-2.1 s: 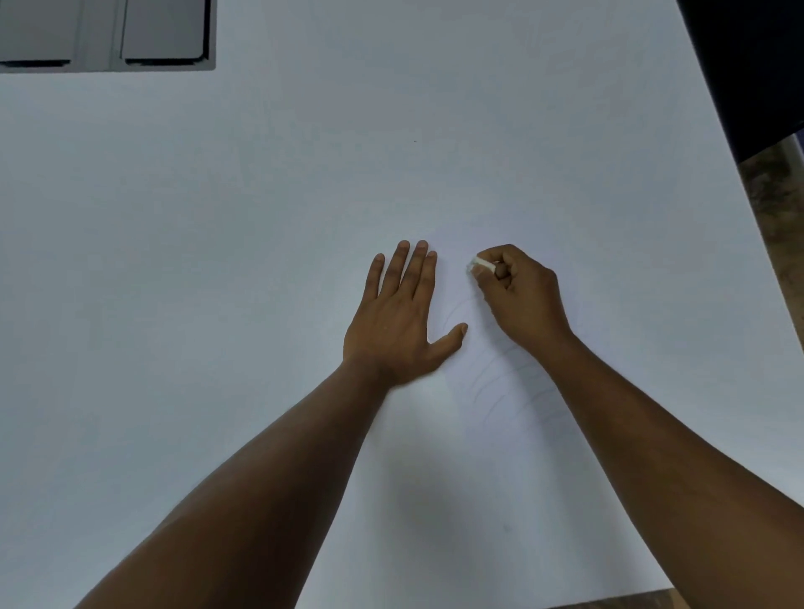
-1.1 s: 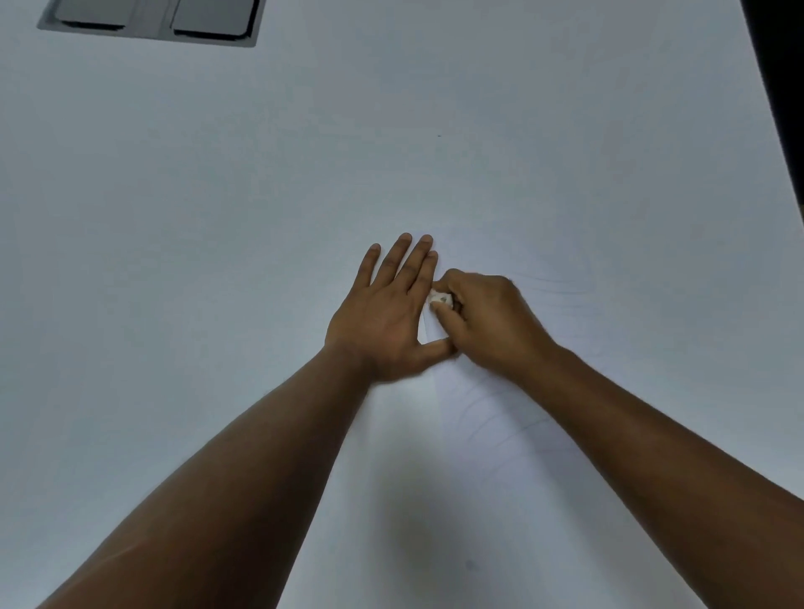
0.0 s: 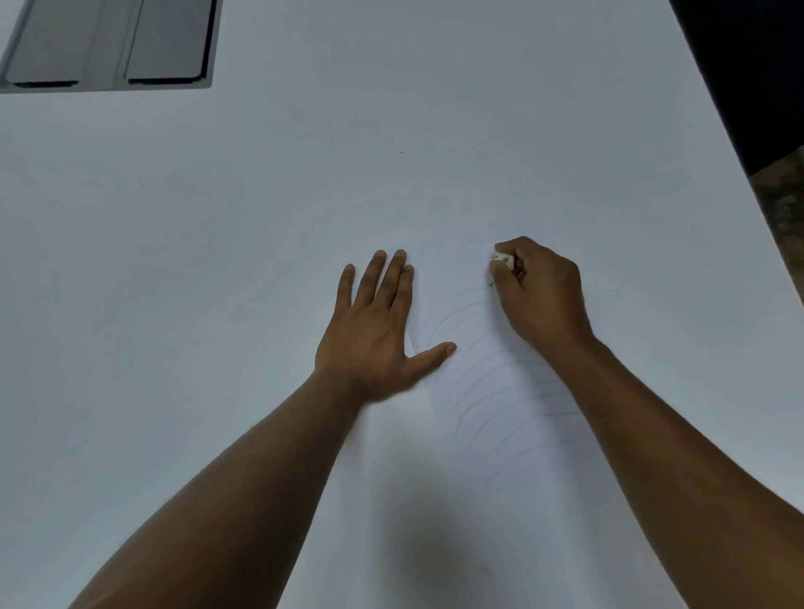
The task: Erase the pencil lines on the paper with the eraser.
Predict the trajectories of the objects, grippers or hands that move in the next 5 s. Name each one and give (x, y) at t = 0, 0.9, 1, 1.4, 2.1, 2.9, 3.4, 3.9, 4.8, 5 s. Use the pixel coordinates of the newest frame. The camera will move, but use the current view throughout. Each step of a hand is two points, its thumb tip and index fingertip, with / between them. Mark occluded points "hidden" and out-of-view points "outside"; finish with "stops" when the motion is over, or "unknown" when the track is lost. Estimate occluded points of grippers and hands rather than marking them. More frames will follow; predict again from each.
small white eraser: (502, 261) (540, 243) (533, 241) hidden hidden (510, 269) (483, 263) (471, 237) (446, 223) (433, 252)
left hand: (449, 336)/(404, 259) (440, 336)/(431, 276) (440, 335)/(430, 275) (440, 334)/(430, 276) (442, 339)/(428, 279) (451, 344)/(425, 268) (452, 345)/(420, 261) (454, 346)/(413, 259) stops
right hand: (502, 262)/(496, 260) (520, 252)/(522, 241) (516, 247)/(514, 243) (523, 250)/(523, 239) (504, 273)/(495, 265) (512, 266)/(511, 269) (481, 263)/(480, 256) (475, 234)/(475, 245) (449, 220)/(457, 239) (430, 252)/(433, 264)

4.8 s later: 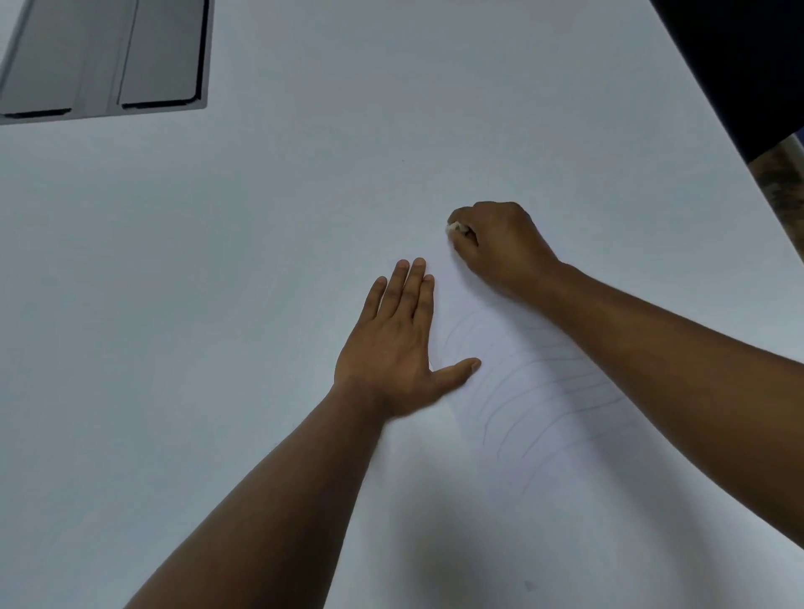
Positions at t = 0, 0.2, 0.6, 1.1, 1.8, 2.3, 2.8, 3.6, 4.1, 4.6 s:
small white eraser: (456, 227) (445, 257) (452, 248) (472, 268) (526, 279) (495, 267) (552, 260) (466, 284) (519, 273) (568, 256)
left hand: (475, 350)/(425, 266) (473, 350)/(425, 266) (474, 350)/(425, 267) (473, 351)/(441, 270) (473, 350)/(439, 271) (474, 354)/(444, 273) (473, 354)/(443, 275) (472, 353)/(442, 274) (473, 352)/(439, 271) (475, 352)/(433, 267)
right hand: (459, 224)/(468, 242) (443, 257)/(445, 270) (449, 244)/(445, 249) (467, 266)/(463, 264) (527, 278)/(529, 285) (489, 263)/(497, 266) (556, 256)/(559, 263) (461, 277)/(471, 281) (518, 270)/(526, 273) (566, 258)/(571, 260)

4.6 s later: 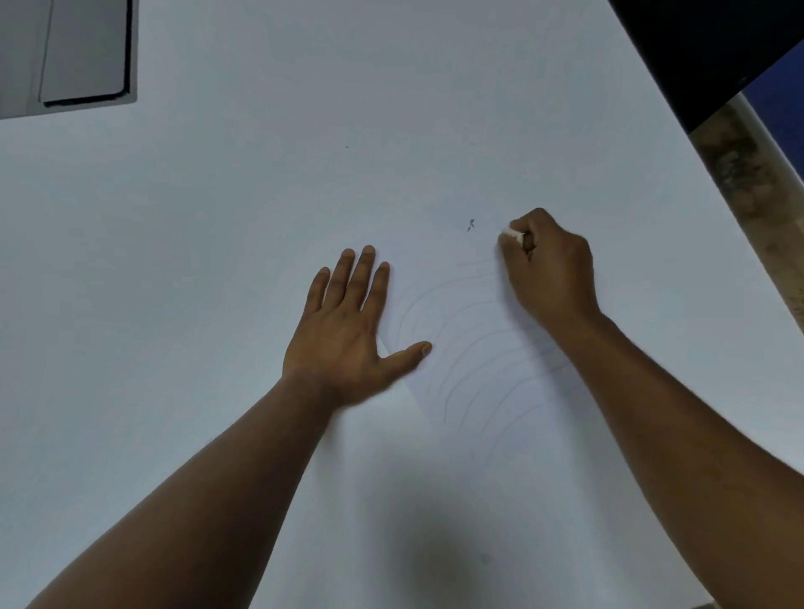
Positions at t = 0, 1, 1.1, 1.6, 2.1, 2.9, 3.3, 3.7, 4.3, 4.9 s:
small white eraser: (513, 235) (397, 311) (412, 284) (435, 262) (438, 270) (465, 260) (512, 245) (486, 260) (484, 276) (510, 258)
left hand: (424, 336)/(380, 255) (422, 339)/(372, 256) (426, 339)/(372, 255) (427, 340)/(376, 255) (426, 339)/(388, 259) (424, 340)/(387, 258) (425, 340)/(387, 259) (417, 328)/(384, 259) (483, 307)/(440, 237) (482, 306)/(439, 237)
right hand: (510, 236)/(516, 239) (396, 317)/(404, 315) (409, 285)/(417, 286) (433, 261)/(441, 265) (437, 269)/(445, 274) (468, 262)/(474, 267) (513, 245)/(519, 254) (480, 266)/(481, 262) (499, 275)/(491, 273) (534, 264)/(529, 266)

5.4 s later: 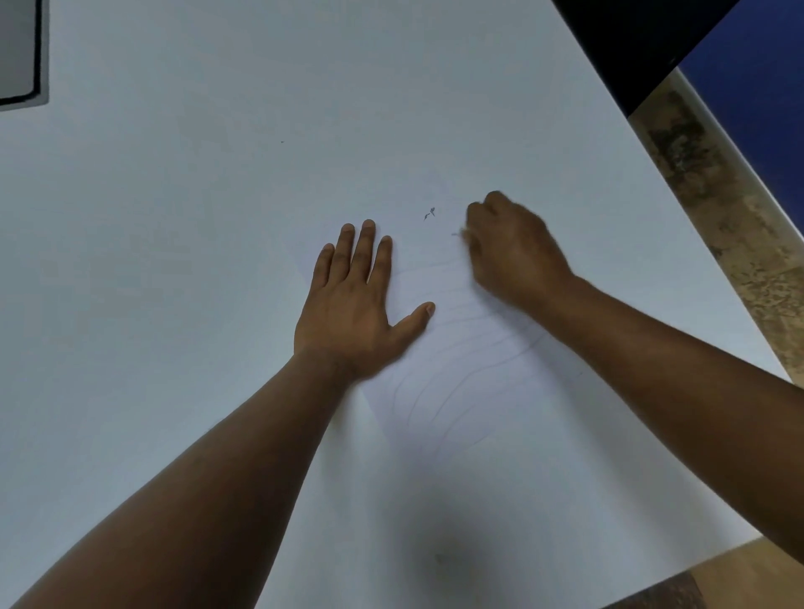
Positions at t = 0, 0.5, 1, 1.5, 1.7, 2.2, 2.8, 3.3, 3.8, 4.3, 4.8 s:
small white eraser: (462, 234) (476, 227) hidden hidden hidden hidden hidden hidden (425, 251) (349, 300) (365, 273)
left hand: (427, 297)/(381, 230) (427, 297)/(380, 229) (427, 298)/(382, 232) (427, 298)/(381, 231) (426, 296)/(380, 229) (426, 297)/(375, 227) (427, 300)/(362, 221) (431, 295)/(362, 220) (366, 314)/(305, 228) (374, 346)/(311, 249) (372, 344)/(315, 248)
right hand: (475, 233)/(480, 237) (478, 220)/(489, 226) (477, 212)/(490, 222) (464, 233)/(465, 239) (463, 225)/(472, 238) (443, 235)/(451, 244) (399, 248)/(410, 256) (452, 213)/(463, 227) (420, 251)/(417, 253) (340, 303)/(344, 296) (359, 268)/(368, 272)

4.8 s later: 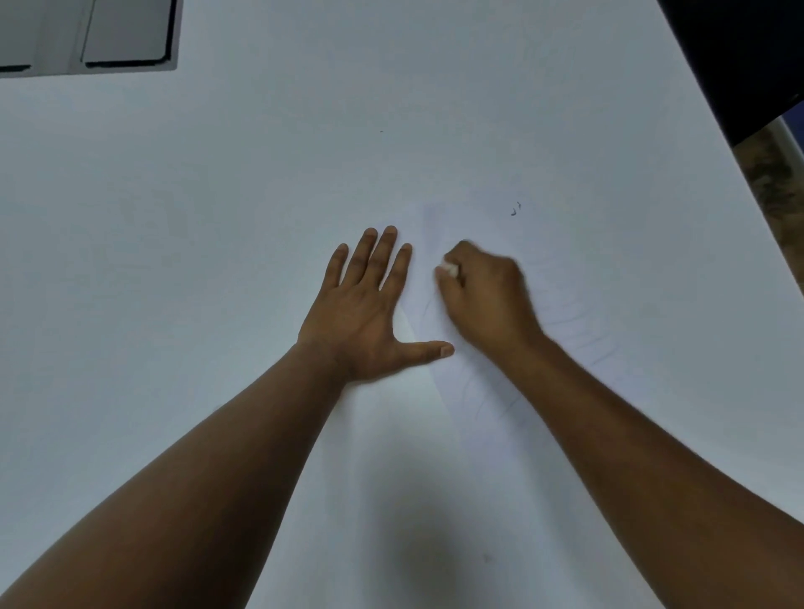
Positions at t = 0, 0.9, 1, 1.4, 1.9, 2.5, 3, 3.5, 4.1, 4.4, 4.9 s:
small white eraser: (448, 269) (488, 243) (477, 247) (455, 265) (492, 235) (466, 251) (463, 260) (462, 246) (472, 223) (435, 318) (463, 276)
left hand: (448, 338)/(403, 237) (450, 338)/(406, 238) (448, 337)/(409, 237) (448, 340)/(415, 242) (450, 339)/(415, 244) (448, 338)/(410, 241) (447, 337)/(403, 238) (446, 334)/(402, 238) (435, 320)/(402, 237) (445, 337)/(403, 243) (448, 342)/(417, 245)
right hand: (445, 263)/(451, 268) (496, 241)/(494, 247) (478, 246)/(478, 251) (453, 259)/(454, 260) (498, 230)/(493, 245) (464, 255)/(462, 247) (460, 262)/(460, 255) (454, 243)/(451, 249) (471, 214)/(467, 223) (434, 322)/(432, 312) (460, 273)/(467, 281)

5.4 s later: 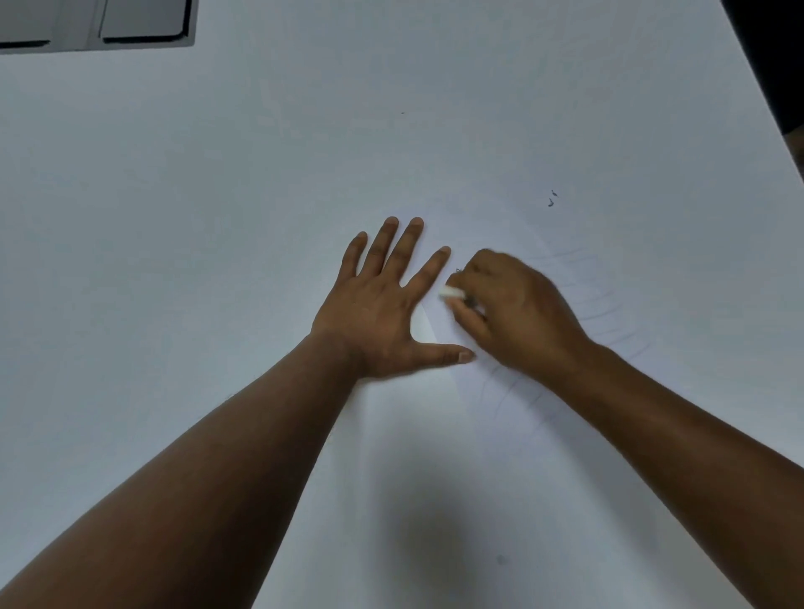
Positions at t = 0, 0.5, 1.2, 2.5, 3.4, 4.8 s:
small white eraser: (452, 294) (446, 311) (467, 275) (455, 290) (495, 262) (465, 302)
white paper sheet with curved pencil lines: (524, 319) (523, 318) (524, 320) (523, 320) (534, 318) (533, 333)
left hand: (466, 345)/(444, 240) (465, 342)/(443, 240) (468, 343)/(444, 240) (468, 343)/(442, 239) (488, 319)/(469, 212) (476, 334)/(455, 223)
right hand: (453, 294)/(456, 291) (448, 319)/(451, 313) (461, 272)/(471, 278) (454, 290)/(459, 287) (491, 260)/(490, 265) (461, 301)/(461, 298)

